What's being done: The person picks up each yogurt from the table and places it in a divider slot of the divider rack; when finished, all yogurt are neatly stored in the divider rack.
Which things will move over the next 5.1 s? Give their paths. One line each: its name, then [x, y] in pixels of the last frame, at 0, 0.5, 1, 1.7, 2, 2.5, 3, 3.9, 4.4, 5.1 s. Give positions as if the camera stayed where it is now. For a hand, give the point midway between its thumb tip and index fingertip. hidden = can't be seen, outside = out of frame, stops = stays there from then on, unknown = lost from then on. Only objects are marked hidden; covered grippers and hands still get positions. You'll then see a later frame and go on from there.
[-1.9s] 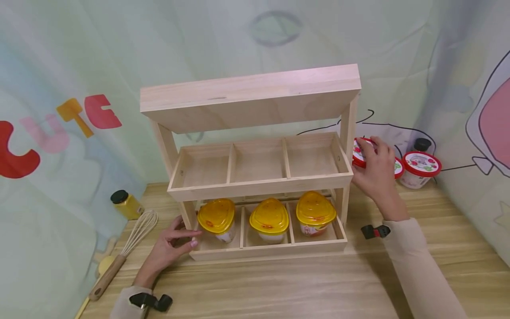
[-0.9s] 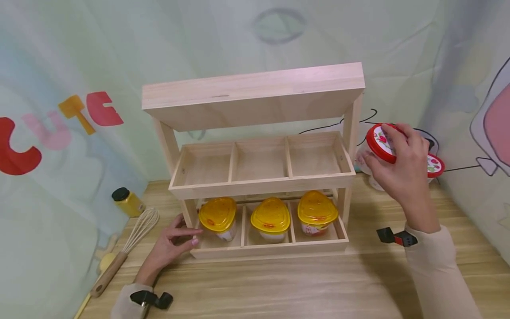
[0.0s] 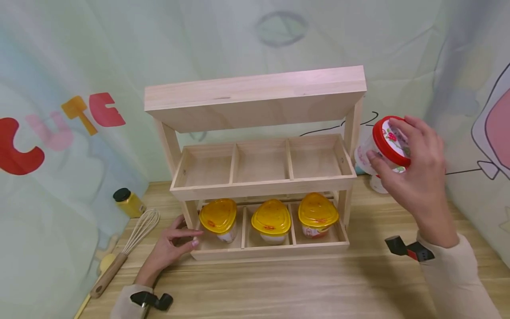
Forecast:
red-lidded white yogurt cup: [385, 147] [365, 143] [337, 143] [301, 143] [286, 144] [262, 145] [239, 146] [215, 151] [204, 156] [198, 163]
right hand: [369, 139] [351, 137] [319, 136] [278, 141] [264, 142] [244, 143] [220, 146] [190, 154] [181, 163] [173, 173]

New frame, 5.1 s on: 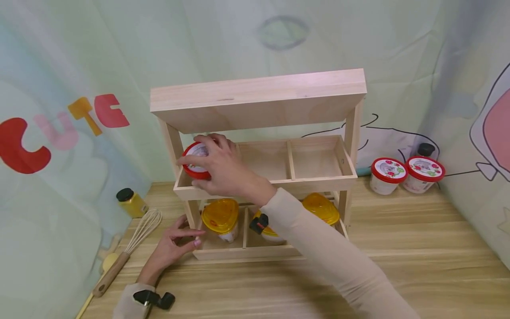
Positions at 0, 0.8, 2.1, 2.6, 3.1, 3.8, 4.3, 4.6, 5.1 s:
right hand: [177, 173] [221, 152] [315, 150] [340, 143] [362, 144] [364, 150] [363, 161] stops

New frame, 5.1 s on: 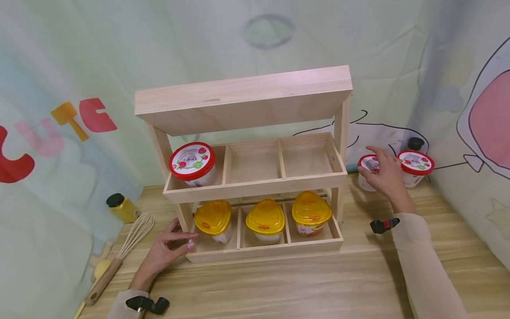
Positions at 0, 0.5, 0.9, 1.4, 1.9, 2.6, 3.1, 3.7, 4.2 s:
red-lidded white yogurt cup: [371, 171] [370, 170] [371, 171] [374, 168] [382, 153] [386, 145] [388, 143] [380, 144] [343, 146]
right hand: [351, 157] [350, 165] [351, 169] [355, 165] [359, 151] [362, 144] [365, 142] [358, 145] [321, 148]

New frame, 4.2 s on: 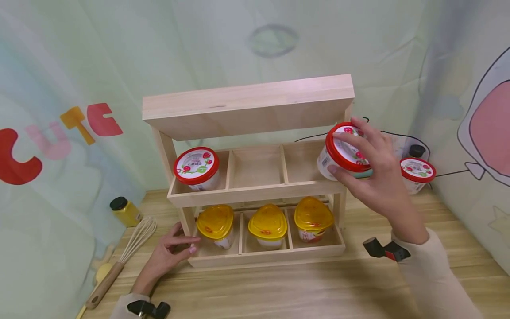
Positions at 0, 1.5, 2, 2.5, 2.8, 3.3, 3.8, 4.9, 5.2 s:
red-lidded white yogurt cup: [346, 152] [272, 153] [259, 159] stops
right hand: [324, 154] [251, 157] [238, 164] [233, 167] [233, 167] [269, 160] [312, 158] [362, 156] [371, 158]

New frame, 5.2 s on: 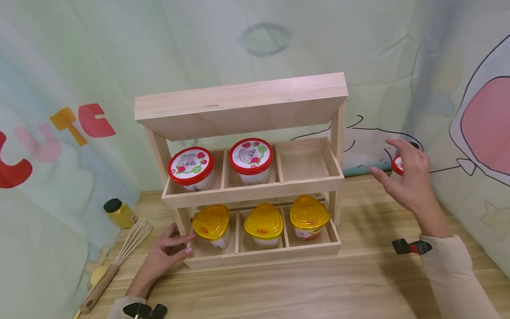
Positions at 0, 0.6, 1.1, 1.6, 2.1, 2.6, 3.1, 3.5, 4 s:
red-lidded white yogurt cup: [402, 169] [402, 169] [404, 171] [404, 171] [404, 172] [406, 169] [402, 155] [386, 148] [339, 142]
left hand: [186, 240] [186, 236] [182, 233] stops
right hand: [366, 155] [380, 164] [381, 163] [382, 167] [385, 171] [388, 167] [382, 154] [366, 150] [324, 146]

